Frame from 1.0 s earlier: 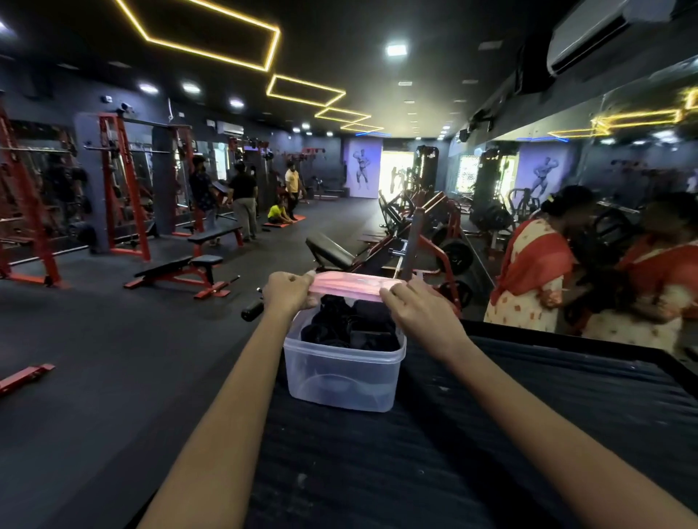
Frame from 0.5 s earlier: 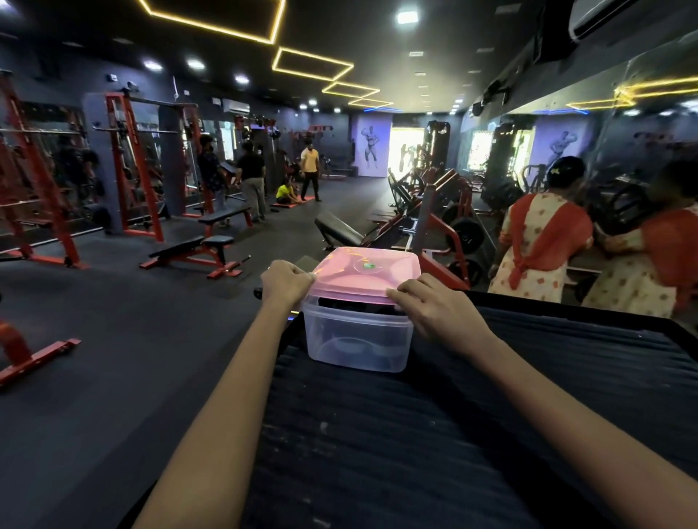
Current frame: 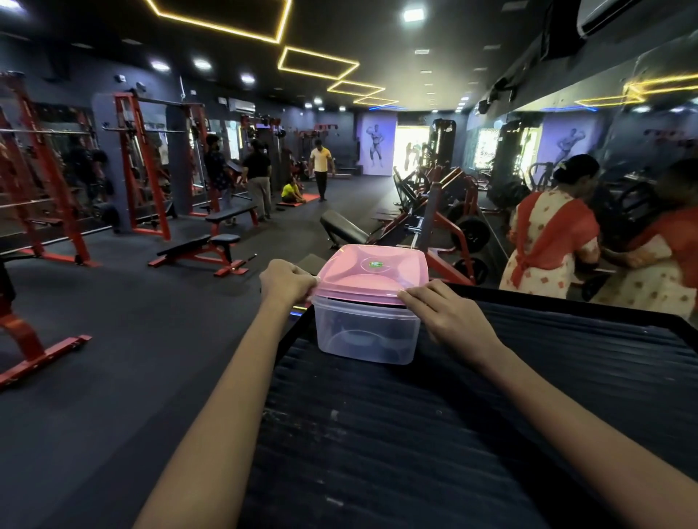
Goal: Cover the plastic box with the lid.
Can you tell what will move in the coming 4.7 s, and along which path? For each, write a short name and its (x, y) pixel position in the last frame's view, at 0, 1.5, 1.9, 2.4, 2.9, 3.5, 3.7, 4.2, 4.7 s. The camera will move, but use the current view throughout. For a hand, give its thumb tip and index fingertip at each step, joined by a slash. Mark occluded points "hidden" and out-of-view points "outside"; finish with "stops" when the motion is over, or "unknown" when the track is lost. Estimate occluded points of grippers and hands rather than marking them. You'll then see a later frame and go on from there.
pink plastic lid: (372, 272) (372, 274) (372, 273) (372, 276) (372, 277) (378, 287) (388, 299) stops
clear plastic box: (368, 329) (368, 329) (367, 331) (366, 333) (367, 333) (375, 347) (385, 366) (379, 363) (374, 364)
left hand: (315, 285)/(315, 288) (311, 289)/(313, 283) (318, 288)/(315, 294) (318, 293)/(314, 298) (318, 294)/(314, 298) (325, 308)/(326, 312) (331, 321)/(331, 326) (444, 349)/(434, 318) (440, 346)/(434, 321)
right hand: (429, 308)/(406, 291) (419, 290)/(426, 297) (411, 292)/(418, 306) (412, 298)/(415, 309) (416, 299)/(410, 304) (428, 308)/(428, 314) (442, 322)/(449, 331) (456, 355)/(447, 321) (463, 345)/(450, 324)

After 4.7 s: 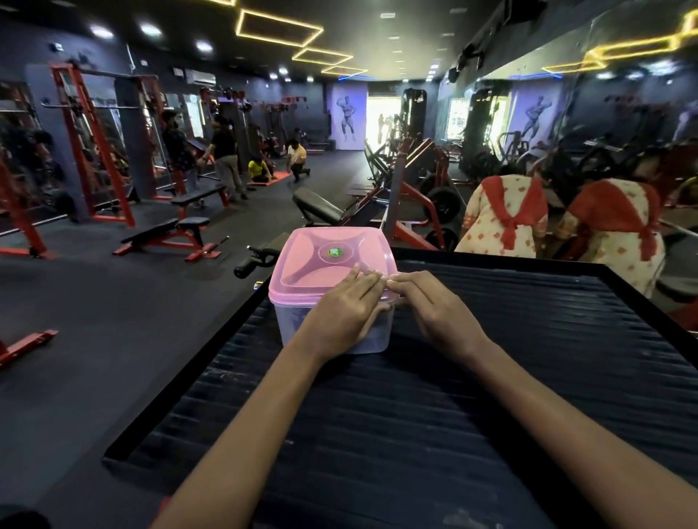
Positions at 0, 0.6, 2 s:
pink plastic lid: (334, 261) (335, 260) (342, 282)
clear plastic box: (327, 324) (325, 323) (338, 351)
left hand: (380, 300)/(377, 279) (376, 301)/(376, 280) (305, 229)/(306, 230)
right hand: (404, 299)/(391, 281) (398, 298)/(392, 283) (393, 230)/(396, 227)

